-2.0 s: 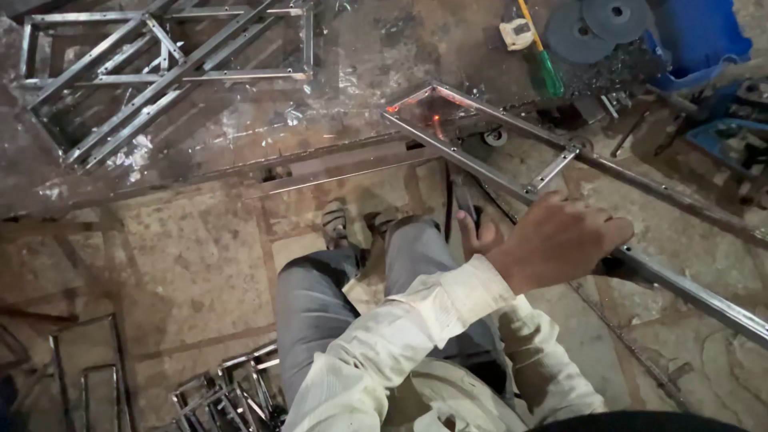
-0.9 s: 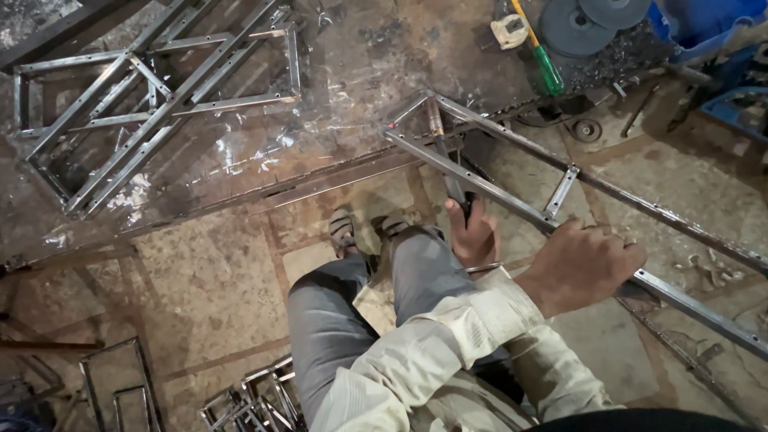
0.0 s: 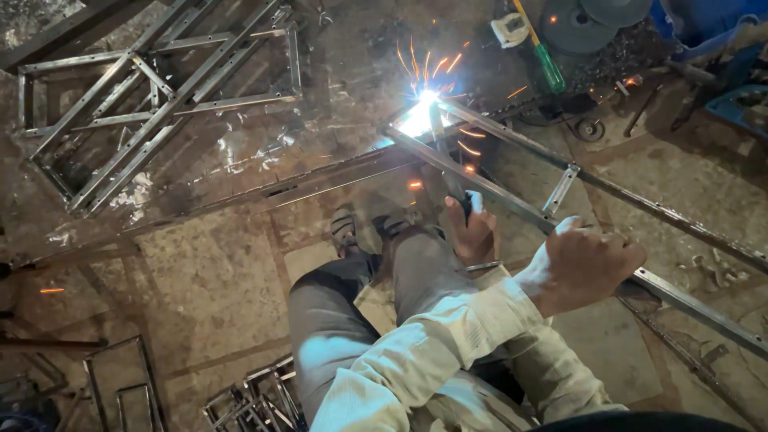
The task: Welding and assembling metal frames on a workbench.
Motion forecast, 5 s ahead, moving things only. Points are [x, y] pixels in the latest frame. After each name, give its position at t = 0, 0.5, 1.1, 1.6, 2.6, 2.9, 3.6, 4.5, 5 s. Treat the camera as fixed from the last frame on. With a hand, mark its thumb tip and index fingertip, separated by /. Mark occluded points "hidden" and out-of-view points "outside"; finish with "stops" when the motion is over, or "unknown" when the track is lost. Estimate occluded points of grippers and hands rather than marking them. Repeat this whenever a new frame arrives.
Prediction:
welding torch: [451, 180] [448, 184] [453, 197] [477, 224] hidden hidden [536, 254] [534, 250] [544, 254]
rectangular metal frame with crossbar: [560, 191] [559, 186] [559, 180] [221, 210] outside outside hidden hidden hidden
rectangular metal frame with crossbar: [152, 77] [152, 77] [152, 77] hidden hidden hidden [175, 136] [362, 190] [367, 185]
left hand: [621, 261]/[617, 262] [628, 262]/[621, 259] [639, 257]/[620, 249] [261, 167]/[219, 148] outside outside [223, 166]/[179, 149] [331, 231]/[333, 208] [320, 172]/[288, 157]
right hand: [448, 201]/[463, 195] [446, 205]/[462, 199] [454, 221]/[465, 210] [480, 245]/[482, 250] [446, 252]/[463, 265] [473, 269]/[487, 285] [540, 272]/[532, 285] [540, 272]/[530, 276] [551, 277]/[538, 279]

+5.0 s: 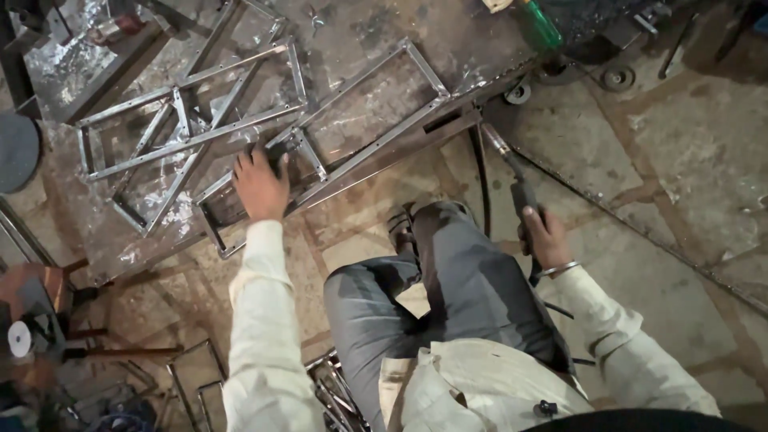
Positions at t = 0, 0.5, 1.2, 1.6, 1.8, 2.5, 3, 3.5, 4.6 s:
welding torch: [520, 187] [514, 184] [499, 173] [491, 142] [490, 145] [488, 151] stops
rectangular metal frame with crossbar: [311, 154] [316, 130] [310, 114] [310, 122] [307, 127] stops
left hand: [283, 153]/[256, 147] [279, 127]/[260, 113] [276, 109]/[253, 98] [296, 139]/[248, 102] [293, 136]/[244, 105] [265, 115]/[249, 113] stops
right hand: [528, 208]/[522, 215] [521, 205]/[516, 215] [506, 191]/[504, 201] [497, 165]/[494, 184] [495, 167]/[494, 182] [494, 174]/[490, 190] stops

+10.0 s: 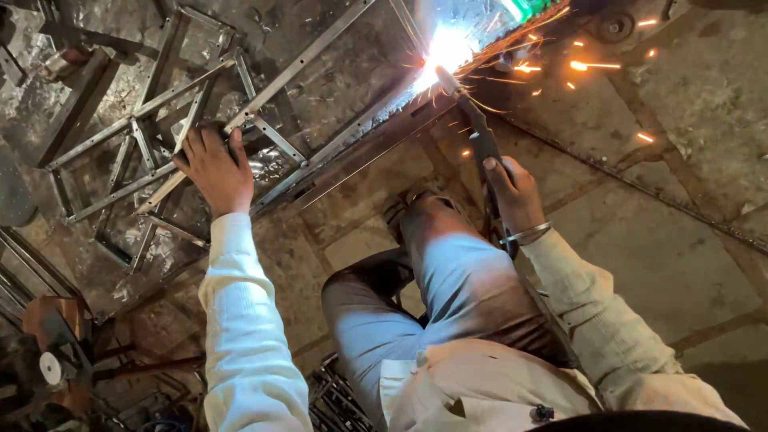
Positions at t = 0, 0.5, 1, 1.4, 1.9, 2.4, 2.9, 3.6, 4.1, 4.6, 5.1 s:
welding torch: [482, 139] [482, 138] [482, 137] [499, 134] [475, 106] [446, 80] [437, 71] [441, 70] [438, 71] stops
rectangular metal frame with crossbar: [277, 138] [276, 138] [277, 138] [279, 137] [270, 139] [267, 133] stops
left hand: [233, 131]/[211, 132] [234, 131]/[215, 135] [235, 128]/[216, 133] [237, 130]/[219, 134] [259, 122]/[222, 123] [281, 129]/[230, 111] [281, 127]/[229, 110] stops
right hand: [488, 160]/[486, 175] [493, 159]/[486, 171] [489, 159]/[489, 171] [504, 158]/[496, 173] [484, 133]/[475, 141] [450, 106]/[445, 114] [442, 99]/[439, 119] stops

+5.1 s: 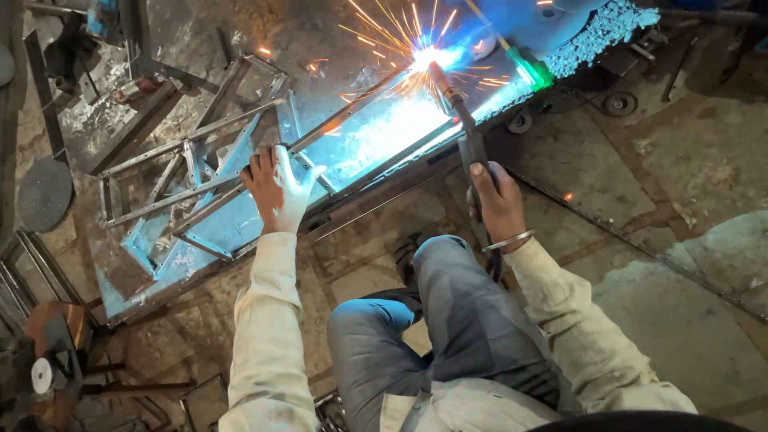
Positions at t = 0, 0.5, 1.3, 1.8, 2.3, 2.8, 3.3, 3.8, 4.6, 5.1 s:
welding torch: [472, 142] [497, 150] [536, 191] [542, 190] [539, 193] [489, 193] [476, 192] stops
rectangular metal frame with crossbar: [312, 172] [313, 167] [319, 165] [245, 93] [297, 169] [297, 169] stops
left hand: [325, 169]/[281, 151] [323, 160]/[282, 142] [372, 170]/[369, 159] [143, 57]/[168, 51] [227, 175]/[241, 161] [245, 160]/[251, 155] stops
right hand: [477, 164]/[472, 183] [504, 173]/[494, 179] [542, 212]/[529, 230] [549, 213]/[536, 221] [543, 216]/[532, 227] [497, 216]/[502, 231] [480, 210]/[486, 216] stops

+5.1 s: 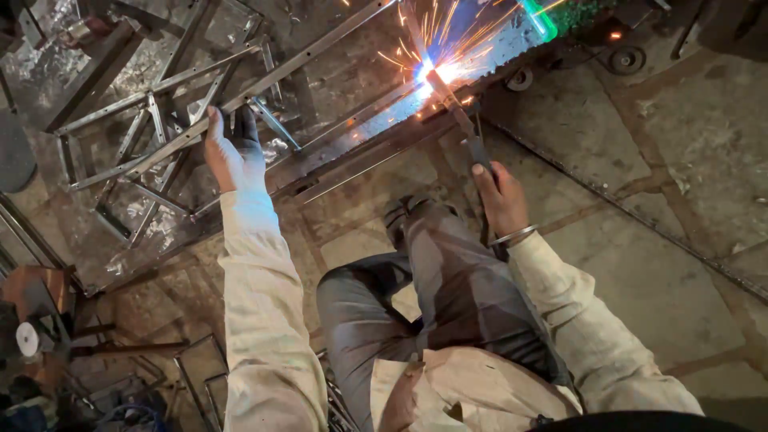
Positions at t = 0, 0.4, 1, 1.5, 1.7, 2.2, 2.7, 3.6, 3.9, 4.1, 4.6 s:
welding torch: [474, 144] [474, 143] [478, 144] [478, 145] [478, 144] [477, 144] [478, 144] [481, 143] [478, 143] [479, 142] [487, 130]
right hand: [477, 166]/[480, 177] [479, 166]/[480, 178] [481, 166]/[479, 181] [480, 168]/[482, 175] [483, 168]/[486, 181] [481, 167]/[482, 186] [482, 166]/[483, 187] [486, 164]/[485, 172] [484, 167]/[484, 182] [484, 164]/[487, 182] [493, 154]/[483, 160]

